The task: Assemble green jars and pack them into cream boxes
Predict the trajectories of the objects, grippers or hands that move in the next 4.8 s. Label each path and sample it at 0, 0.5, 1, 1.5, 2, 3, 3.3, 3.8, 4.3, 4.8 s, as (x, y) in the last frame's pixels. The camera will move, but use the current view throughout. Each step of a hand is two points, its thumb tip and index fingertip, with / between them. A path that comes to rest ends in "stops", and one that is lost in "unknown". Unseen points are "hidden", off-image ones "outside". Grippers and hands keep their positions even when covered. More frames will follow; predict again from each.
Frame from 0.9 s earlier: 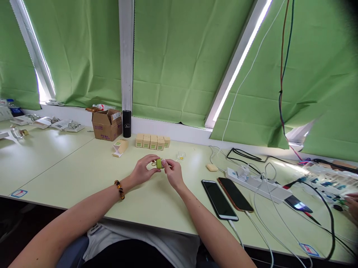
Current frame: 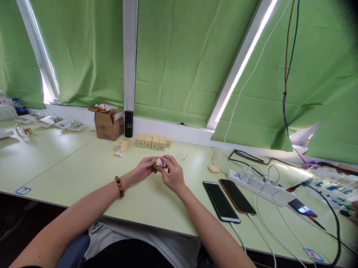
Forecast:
green jar body with white insert: (158, 163) (158, 163) (157, 160) (157, 163) (156, 162) (158, 163) (159, 161) (162, 164) (155, 156) (150, 152)
clear jar cover: (182, 157) (182, 157) (182, 157) (182, 157) (182, 157) (182, 157) (182, 157) (182, 157) (182, 158) (172, 156)
left hand: (157, 160)/(161, 162) (160, 162)/(165, 162) (159, 160)/(162, 157) (162, 164)/(164, 158) (162, 163)/(162, 161) (158, 158)/(162, 164) (153, 155)/(161, 159) (155, 167)/(167, 161) (157, 161)/(154, 153) (148, 151)/(150, 154)
right hand: (160, 166)/(159, 159) (162, 166)/(158, 159) (161, 167)/(157, 157) (160, 168)/(158, 155) (160, 167)/(157, 157) (159, 168)/(161, 156) (160, 165)/(166, 155) (161, 165)/(166, 158) (182, 159)/(183, 156) (171, 156)/(173, 158)

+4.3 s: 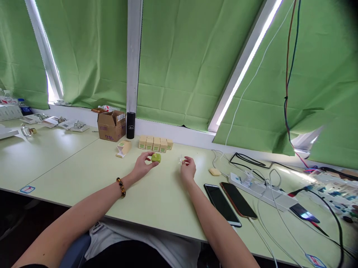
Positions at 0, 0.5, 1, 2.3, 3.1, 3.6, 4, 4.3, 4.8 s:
green jar body with white insert: (156, 158) (152, 154) (150, 153) (158, 159) stops
clear jar cover: (183, 160) (173, 158) (169, 162) (160, 166) (160, 165) (159, 166) (159, 166) stops
left hand: (158, 162)/(156, 155) (150, 152)/(152, 156) (148, 151)/(150, 155) (156, 160)/(160, 155) (157, 160)/(155, 152) (156, 158)/(157, 155) (156, 157)/(157, 155) (154, 156)/(154, 152) (160, 163)/(158, 157)
right hand: (183, 161)/(184, 158) (172, 158)/(174, 160) (174, 158)/(168, 156) (164, 164)/(163, 158) (165, 162)/(166, 157) (161, 165)/(164, 158) (162, 164)/(164, 157) stops

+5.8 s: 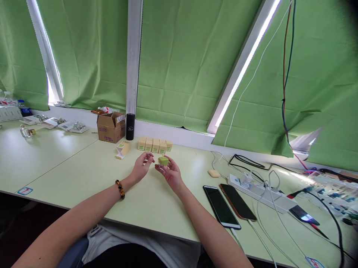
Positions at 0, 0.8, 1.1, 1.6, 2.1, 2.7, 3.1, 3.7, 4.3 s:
green jar body with white insert: (163, 161) (164, 167) (162, 169) stops
clear jar cover: (163, 166) (164, 171) (161, 173) stops
cream box with green label: (123, 150) (124, 150) (125, 148) (157, 145) (162, 153) (160, 168) (156, 154) (158, 157) (157, 159)
left hand: (153, 157)/(153, 158) (123, 143)/(117, 146) (129, 151)/(122, 150) (155, 156)/(151, 144) (156, 160)/(155, 155) (150, 168)/(156, 170) (155, 163)/(148, 146) (155, 163)/(156, 154) (156, 164)/(156, 156)
right hand: (163, 166)/(165, 157) (162, 173)/(162, 165) (161, 174)/(162, 166) (162, 165)/(163, 153) (165, 164)/(163, 159) (165, 168)/(171, 157) (162, 169)/(169, 156) (162, 166)/(162, 157) (161, 165)/(160, 158)

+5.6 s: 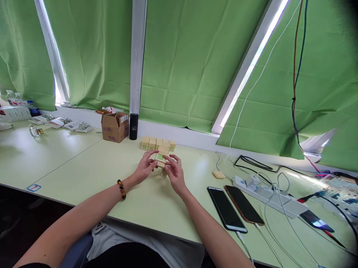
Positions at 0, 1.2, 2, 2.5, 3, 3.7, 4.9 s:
cream box with green label: (162, 157) (162, 156) (161, 154) (158, 151) (151, 156) (152, 163) (153, 164)
left hand: (158, 161)/(158, 153) (159, 164)/(159, 154) (159, 163)/(159, 154) (155, 157)/(155, 152) (151, 160)/(149, 155) (151, 160)/(148, 153) (150, 159)/(152, 155)
right hand: (166, 165)/(165, 157) (164, 165)/(164, 157) (165, 165)/(164, 158) (158, 176)/(154, 166) (174, 170)/(171, 161) (168, 175)/(167, 163) (166, 173)/(170, 162)

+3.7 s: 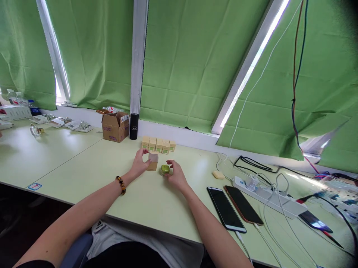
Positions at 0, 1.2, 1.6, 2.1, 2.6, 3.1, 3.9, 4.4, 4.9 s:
green jar body with white insert: (165, 169) (166, 167) (167, 167) (171, 158) (165, 163) (160, 167) (160, 170) hidden hidden
clear jar cover: (164, 173) (165, 171) (165, 171) (167, 158) (164, 166) hidden hidden hidden hidden
cream box with green label: (152, 163) (152, 164) (153, 164) (158, 170) (161, 172) stops
left hand: (150, 159)/(148, 153) (150, 159)/(152, 155) (151, 157)/(153, 155) (158, 162)/(160, 157) (154, 166)/(161, 158) (156, 167)/(161, 159) (154, 165)/(160, 158) (157, 166)/(156, 157) (157, 167)/(158, 165)
right hand: (168, 175)/(167, 163) (166, 173)/(169, 162) (170, 175)/(167, 161) (171, 162)/(175, 155) (167, 168)/(167, 160) (164, 169)/(162, 166) (164, 165)/(162, 164) (161, 167)/(165, 159) (164, 169)/(162, 165)

